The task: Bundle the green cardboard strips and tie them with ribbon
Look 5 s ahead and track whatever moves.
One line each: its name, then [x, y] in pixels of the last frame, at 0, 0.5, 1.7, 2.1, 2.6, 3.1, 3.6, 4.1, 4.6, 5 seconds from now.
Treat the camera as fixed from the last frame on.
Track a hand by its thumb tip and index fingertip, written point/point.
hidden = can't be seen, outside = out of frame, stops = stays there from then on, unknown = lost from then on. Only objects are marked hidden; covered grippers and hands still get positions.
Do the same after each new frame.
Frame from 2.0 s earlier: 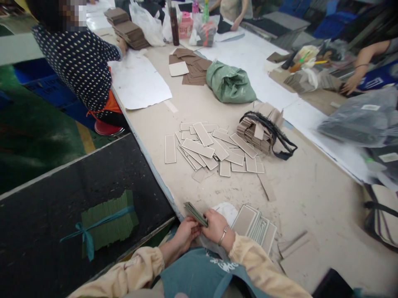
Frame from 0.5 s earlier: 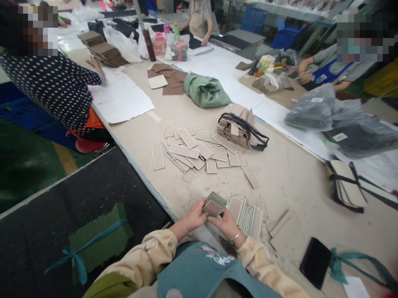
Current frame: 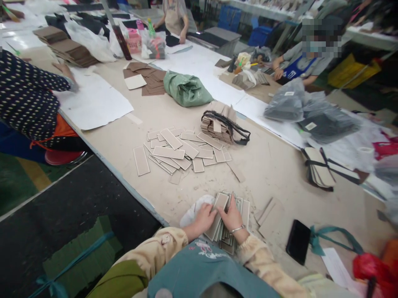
stack of green and beige cardboard strips: [218, 214] [220, 212] [213, 206] stops
stack of green and beige cardboard strips: [165, 154] [165, 154] [165, 154] [167, 153] [170, 152] [168, 155] [171, 187] [192, 205] [189, 199] [179, 202]
left hand: [215, 212]/[217, 209] [221, 223]/[221, 208] [151, 159]/[140, 159] unknown
right hand: [220, 207]/[232, 195] [227, 218]/[229, 202] [220, 193]/[217, 187] [221, 153]/[224, 149] [217, 157]/[219, 152] [222, 186]/[223, 180] [199, 186]/[196, 183] unknown

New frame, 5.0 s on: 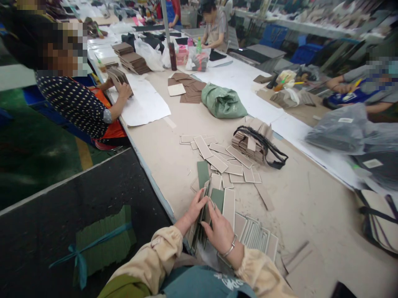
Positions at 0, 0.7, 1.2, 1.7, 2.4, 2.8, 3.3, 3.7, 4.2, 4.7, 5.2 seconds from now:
stack of green and beige cardboard strips: [202, 215] [210, 207] [209, 211] [204, 205] [205, 206] [205, 213] [211, 211] [225, 216] [219, 209] [225, 238] [220, 234]
left hand: [207, 197]/[204, 189] [212, 219]/[202, 192] [208, 208]/[201, 195] [210, 216]/[200, 192] [207, 206]/[198, 192] unknown
right hand: [207, 222]/[208, 200] [215, 211]/[208, 193] [225, 205]/[231, 193] [206, 211]/[205, 203] [211, 208]/[211, 204] [202, 210]/[207, 200] [214, 214]/[220, 202] [220, 230]/[232, 202] [215, 223]/[225, 204] [229, 232]/[246, 218] [239, 234]/[245, 217]

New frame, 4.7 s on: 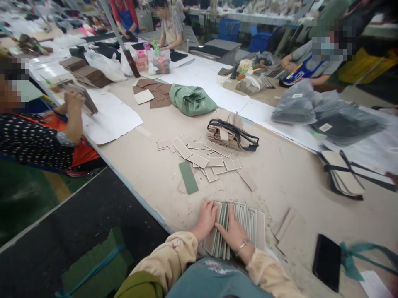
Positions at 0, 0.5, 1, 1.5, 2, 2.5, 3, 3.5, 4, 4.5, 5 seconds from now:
single green cardboard strip with beige face: [188, 177] [188, 178] [188, 177] [191, 212] [203, 221] [196, 223] [201, 223] stops
thin plain beige strip: hidden hidden hidden [187, 177] [187, 177] [187, 177] [187, 177] [207, 185] [229, 193] [245, 182] hidden
left hand: [215, 206]/[216, 202] [191, 176]/[182, 170] [186, 168]/[184, 171] [195, 193]/[192, 200] [204, 203]/[200, 210] [199, 200]/[198, 198] [197, 191]/[194, 185] unknown
right hand: [218, 222]/[232, 204] [228, 221]/[231, 203] [227, 212]/[228, 199] [215, 213]/[212, 207] [208, 221]/[208, 208] [214, 222]/[209, 208] [238, 193]/[238, 187] [235, 198]/[234, 192] [231, 186]/[230, 182] [236, 161]/[237, 156] [216, 156]/[220, 152]

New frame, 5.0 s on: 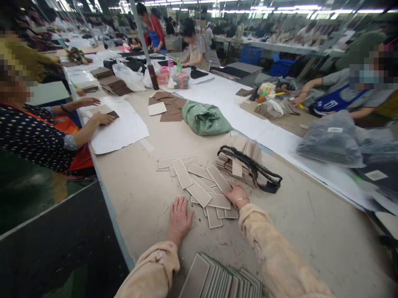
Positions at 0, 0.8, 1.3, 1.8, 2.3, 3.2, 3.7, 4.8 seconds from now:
stack of green and beige cardboard strips: [211, 192] [205, 205] [205, 209] [200, 204] [197, 205] [204, 212] [204, 209] [206, 216]
left hand: [191, 211]/[186, 199] [192, 212]/[184, 200] [192, 212]/[184, 200] [188, 212]/[181, 199] [185, 210]/[178, 198] [184, 210]/[181, 200] [182, 203]/[179, 197] [198, 207]/[203, 202]
right hand: [223, 192]/[229, 186] [233, 214]/[230, 194] [247, 209]/[250, 205] [211, 202]/[212, 199] unknown

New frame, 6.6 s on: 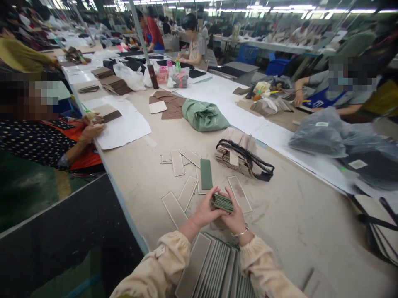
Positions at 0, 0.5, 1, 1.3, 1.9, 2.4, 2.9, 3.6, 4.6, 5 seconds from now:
stack of green and beige cardboard strips: [223, 203] [209, 208] [193, 250] [195, 251] [186, 250] stops
stack of green and beige cardboard strips: [177, 207] [177, 207] [177, 207] [177, 207] [177, 209] [171, 187] [175, 163] [171, 187] [163, 168] [190, 168]
small bunch of green and beige cardboard strips: [206, 174] [206, 174] [206, 174] [206, 174] [206, 174] [205, 172] [212, 173] [205, 165] [211, 169] [206, 182]
left hand: [226, 214]/[218, 187] [205, 201]/[206, 189] [196, 242]/[197, 234] [197, 254]/[195, 237] [181, 214]/[167, 197] [169, 189]/[171, 187] [176, 161]/[172, 157] [171, 178]/[173, 176] [161, 160]/[163, 160] [195, 162]/[191, 159]
right hand: [218, 209]/[225, 188] [202, 215]/[218, 193] [197, 255]/[209, 230] [200, 270]/[208, 239] [206, 210]/[212, 199] [200, 182]/[210, 174] [216, 179]/[215, 178] [212, 170]/[210, 170] [210, 176]/[213, 174] [202, 189]/[212, 182]

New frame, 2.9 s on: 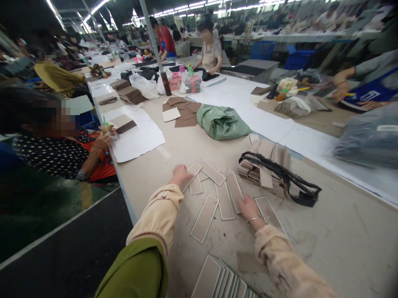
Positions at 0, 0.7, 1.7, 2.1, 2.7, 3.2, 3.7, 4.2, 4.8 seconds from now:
stack of green and beige cardboard strips: [190, 175] [187, 207] [178, 184] [208, 182] [191, 187] [194, 186] [201, 216] [199, 226] [235, 223]
small bunch of green and beige cardboard strips: [235, 192] [227, 182] [234, 186] [228, 202] [240, 211] [253, 200] [253, 206] [251, 219] [247, 244]
left hand: [193, 176]/[187, 171] [189, 200]/[189, 196] [176, 177]/[178, 177] [214, 178]/[209, 174] [197, 182]/[195, 180] [198, 189]/[195, 182] [200, 216]/[204, 208] [202, 233]/[204, 221] [237, 264]/[226, 217]
right hand: [241, 200]/[238, 198] [236, 190]/[233, 188] [234, 196]/[237, 193] [224, 213]/[235, 202] [233, 218]/[235, 217] [242, 212]/[247, 211] [245, 218]/[247, 218] unknown

